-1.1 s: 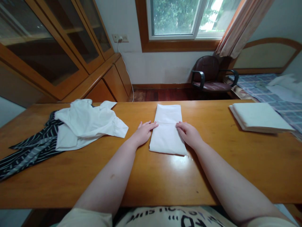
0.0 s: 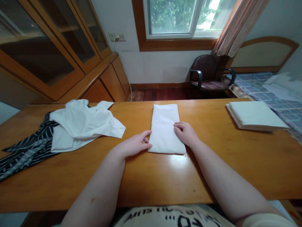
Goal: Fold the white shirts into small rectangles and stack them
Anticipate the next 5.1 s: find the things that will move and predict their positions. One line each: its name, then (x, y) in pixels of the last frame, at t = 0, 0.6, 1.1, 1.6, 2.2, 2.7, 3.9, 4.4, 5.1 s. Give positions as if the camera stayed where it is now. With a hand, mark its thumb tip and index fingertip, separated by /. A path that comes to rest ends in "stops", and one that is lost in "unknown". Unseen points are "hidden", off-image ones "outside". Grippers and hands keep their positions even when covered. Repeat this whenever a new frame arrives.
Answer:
folded white shirt: (166, 129) (166, 129) (167, 136) (167, 135) (161, 125) (163, 126) (163, 137) (164, 141) (162, 141)
left hand: (152, 145)/(153, 133) (149, 143)/(150, 143) (154, 145)/(162, 130) (160, 149)/(168, 139) (150, 128)/(151, 125) (153, 137)/(151, 117) (152, 126)/(153, 133) (152, 127)/(152, 129) (167, 141)/(164, 130)
right hand: (176, 127)/(172, 127) (175, 127)/(173, 128) (174, 128)/(172, 129) (174, 127)/(172, 128) (175, 135)/(170, 127) (175, 131)/(173, 132) (176, 125)/(176, 123) (171, 130)/(177, 136) (173, 129)/(177, 137)

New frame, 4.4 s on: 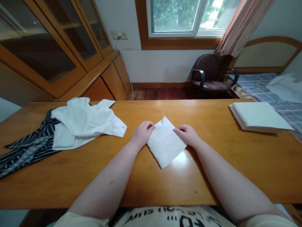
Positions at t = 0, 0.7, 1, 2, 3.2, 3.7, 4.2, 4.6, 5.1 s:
folded white shirt: (166, 141) (164, 140) (163, 140) (168, 143) (171, 143) (170, 142) (170, 142) (170, 141) (171, 137)
left hand: (154, 126)/(153, 128) (169, 141)/(165, 129) (168, 142)/(164, 125) (154, 123)/(155, 117) (169, 160)/(165, 128) (165, 155)/(164, 127) (170, 140)/(167, 126) (168, 138)/(155, 124) (161, 128)/(153, 119)
right hand: (173, 129)/(179, 136) (175, 129)/(178, 137) (166, 137)/(164, 125) (162, 140)/(164, 126) (168, 143)/(169, 124) (173, 153)/(170, 126) (168, 137)/(166, 125) (170, 134)/(174, 123) (177, 126)/(180, 119)

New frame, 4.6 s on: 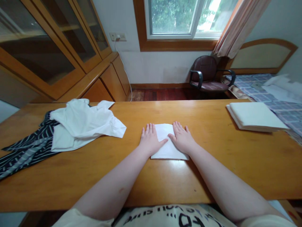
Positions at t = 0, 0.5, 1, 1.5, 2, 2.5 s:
left hand: (167, 138)/(154, 124) (160, 128)/(153, 119) (160, 130)/(163, 125) (160, 131)/(160, 121) (160, 131)/(161, 122) (149, 121)/(159, 124)
right hand: (169, 134)/(173, 123) (176, 126)/(179, 119) (174, 127)/(180, 115) (179, 124)/(172, 127) (178, 124)/(174, 128) (176, 138)/(169, 136)

